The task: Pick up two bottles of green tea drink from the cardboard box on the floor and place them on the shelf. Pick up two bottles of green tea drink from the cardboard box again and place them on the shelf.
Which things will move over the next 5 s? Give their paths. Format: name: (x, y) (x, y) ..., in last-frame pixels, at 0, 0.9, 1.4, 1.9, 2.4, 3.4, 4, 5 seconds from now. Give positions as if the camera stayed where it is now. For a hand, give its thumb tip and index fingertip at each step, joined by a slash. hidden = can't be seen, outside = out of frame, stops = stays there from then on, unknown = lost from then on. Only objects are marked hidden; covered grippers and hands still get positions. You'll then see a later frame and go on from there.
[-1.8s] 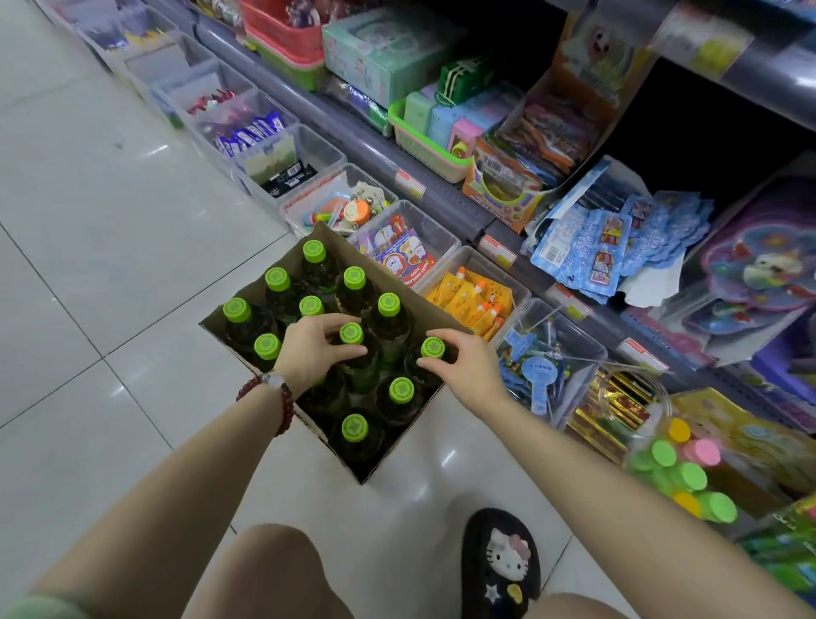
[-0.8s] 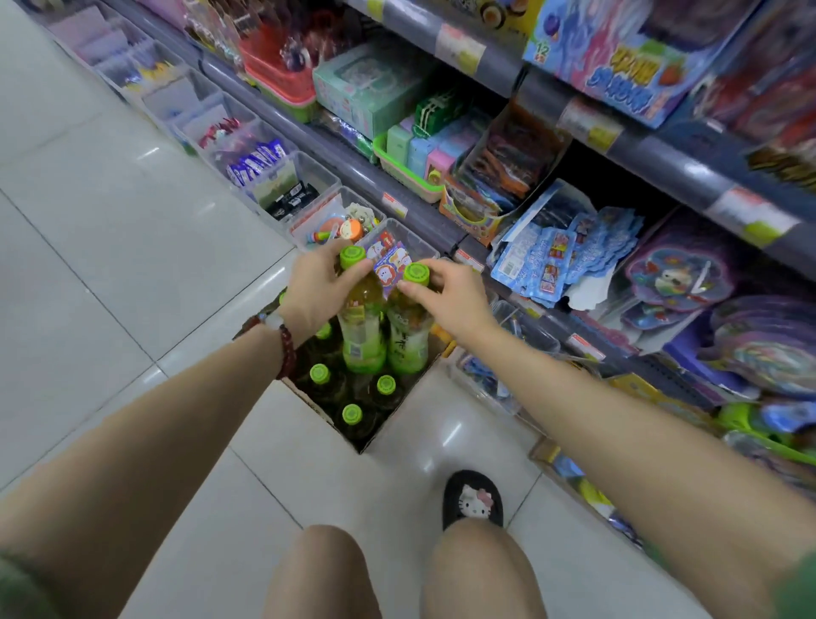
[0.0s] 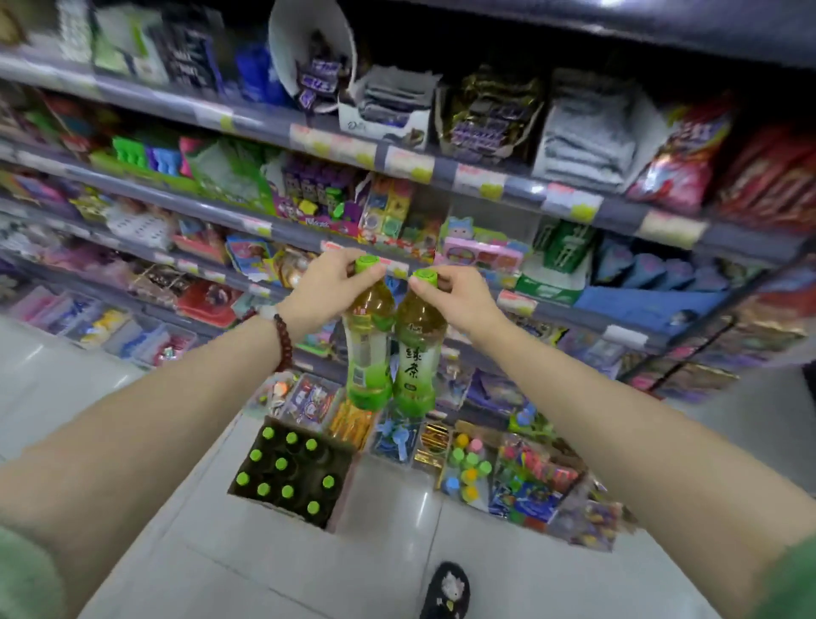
green tea bottle: (369, 338) (759, 44) outside outside outside outside stops
green tea bottle: (418, 347) outside outside outside outside outside stops
left hand: (386, 264)/(372, 278) outside outside outside outside outside outside (369, 227)/(367, 216)
right hand: (409, 279)/(409, 286) outside outside outside outside outside outside (431, 239)/(441, 219)

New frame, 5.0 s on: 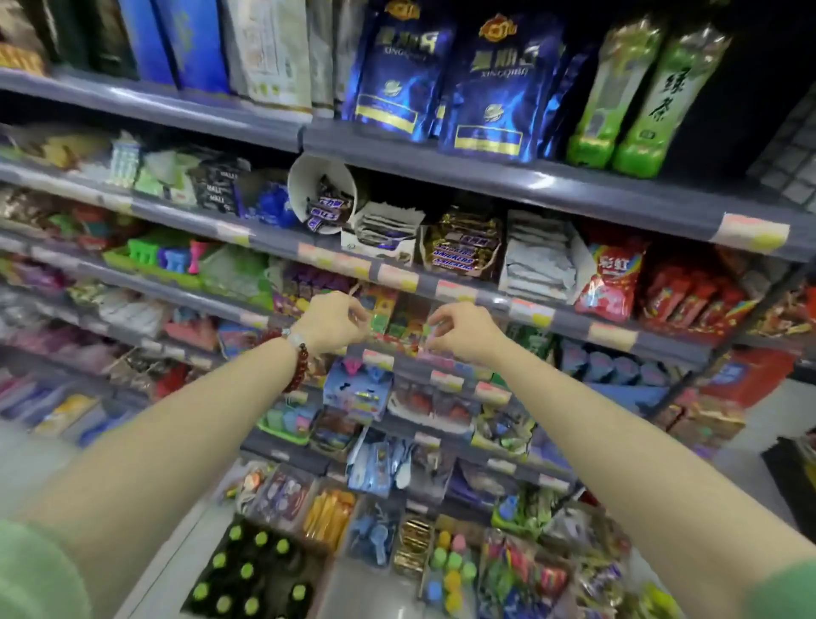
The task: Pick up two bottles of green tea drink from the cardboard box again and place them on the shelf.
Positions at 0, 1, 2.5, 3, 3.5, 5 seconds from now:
green tea bottle: (255, 610) (255, 610) (267, 607) (269, 593) (259, 535) (641, 256)
green tea bottle: (297, 601) (297, 601) (286, 598) (292, 582) (293, 530) (690, 283)
left hand: (370, 332)/(367, 322) (280, 570)/(278, 559) (275, 578)/(270, 571) (271, 549)/(267, 544) (267, 479)/(270, 482) (613, 183)/(608, 196)
right hand: (422, 344)/(429, 326) (317, 565)/(320, 552) (283, 582)/(284, 573) (288, 556)/(287, 551) (288, 489)/(287, 490) (649, 191)/(629, 217)

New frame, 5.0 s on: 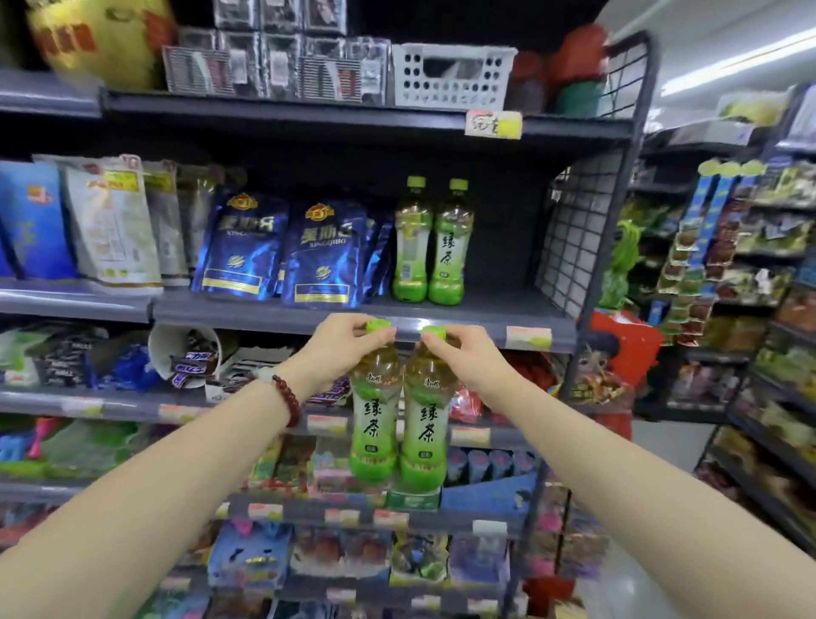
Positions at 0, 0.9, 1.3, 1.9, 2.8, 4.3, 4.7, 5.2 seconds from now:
green tea bottle: (375, 406) (503, 246) (502, 240) (492, 251) stops
green tea bottle: (427, 413) (556, 255) (552, 241) (538, 249) (531, 254) stops
left hand: (394, 330)/(396, 339) (536, 183)/(530, 181) (532, 190)/(526, 182) (518, 186)/(511, 184) (508, 236)/(480, 197) (494, 274)/(470, 266) (490, 276)/(471, 259) (457, 302)/(439, 285)
right hand: (421, 332)/(418, 350) (564, 189)/(562, 193) (560, 187)/(561, 187) (542, 186)/(539, 192) (512, 257)/(547, 246) (516, 276)/(537, 265) (521, 286)/(539, 270) (504, 308)/(511, 288)

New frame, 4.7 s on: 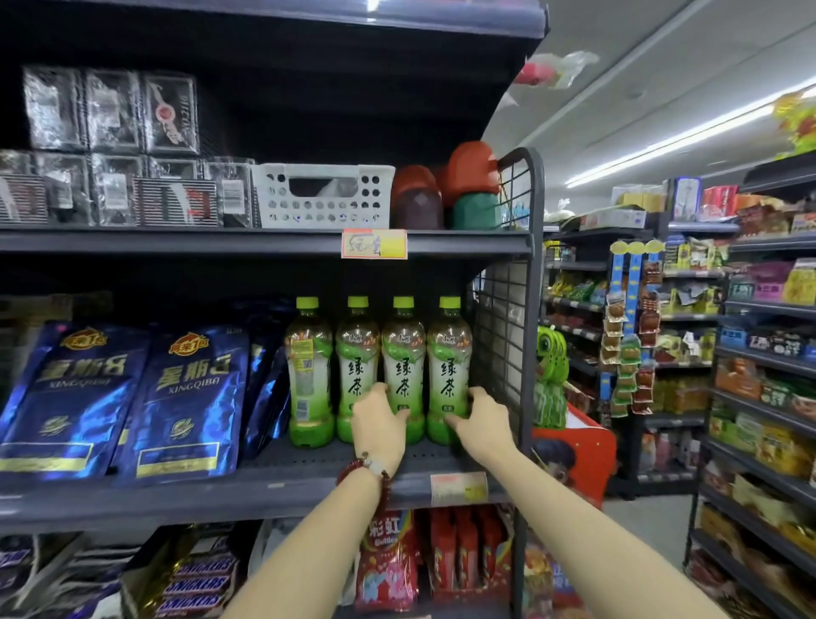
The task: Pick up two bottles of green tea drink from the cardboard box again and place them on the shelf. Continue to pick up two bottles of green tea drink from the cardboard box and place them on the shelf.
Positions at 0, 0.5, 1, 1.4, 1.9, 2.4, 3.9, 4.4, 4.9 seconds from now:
green tea bottle: (403, 368) (391, 390) stops
left hand: (407, 406)/(384, 384) (360, 457)/(339, 431) outside outside outside outside outside outside outside
right hand: (446, 414)/(466, 389) (422, 455)/(431, 423) outside/(245, 591) outside outside outside outside outside outside

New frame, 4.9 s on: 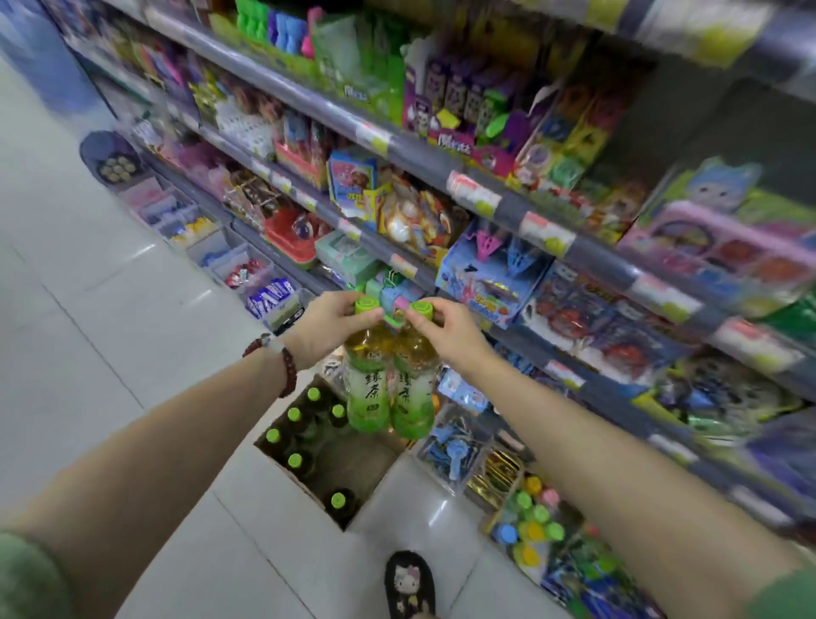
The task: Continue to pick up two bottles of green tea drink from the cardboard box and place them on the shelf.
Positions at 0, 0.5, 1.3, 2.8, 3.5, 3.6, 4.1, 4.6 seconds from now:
green tea bottle: (369, 368) (505, 238) hidden hidden hidden hidden hidden hidden
green tea bottle: (414, 373) (602, 255) hidden hidden hidden hidden hidden hidden
left hand: (383, 310)/(379, 321) (573, 102)/(547, 143) unknown
right hand: (406, 308)/(407, 316) (619, 110)/(595, 134) unknown

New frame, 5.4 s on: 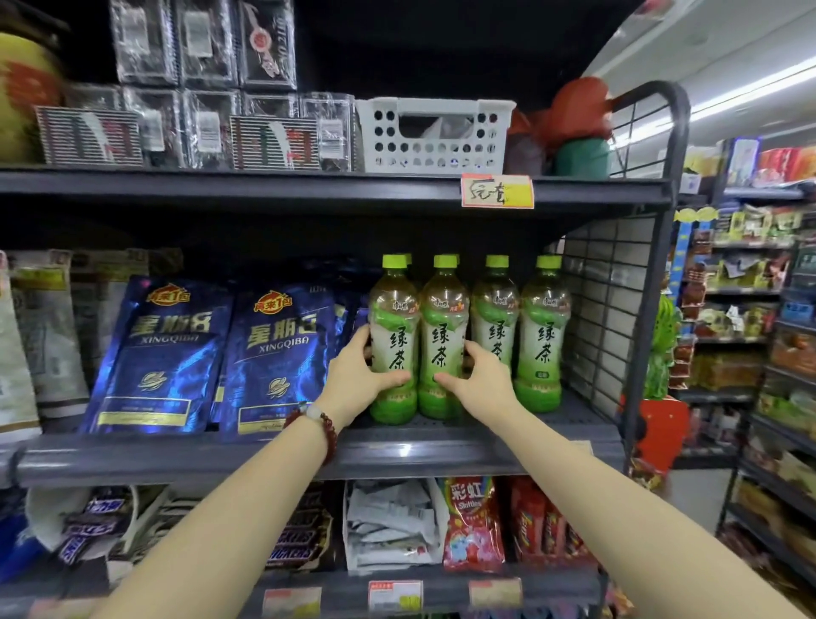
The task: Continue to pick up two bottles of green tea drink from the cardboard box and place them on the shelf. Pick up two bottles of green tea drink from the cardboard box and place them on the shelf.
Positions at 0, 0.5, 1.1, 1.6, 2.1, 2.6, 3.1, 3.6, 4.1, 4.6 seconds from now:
left hand: (413, 375)/(386, 327) (404, 371)/(384, 350) (386, 409)/(372, 384) (235, 597)/(225, 565) outside outside outside outside outside outside
right hand: (433, 373)/(463, 336) (437, 374)/(464, 344) (445, 404)/(451, 382) (312, 567)/(311, 525) outside outside outside outside outside outside

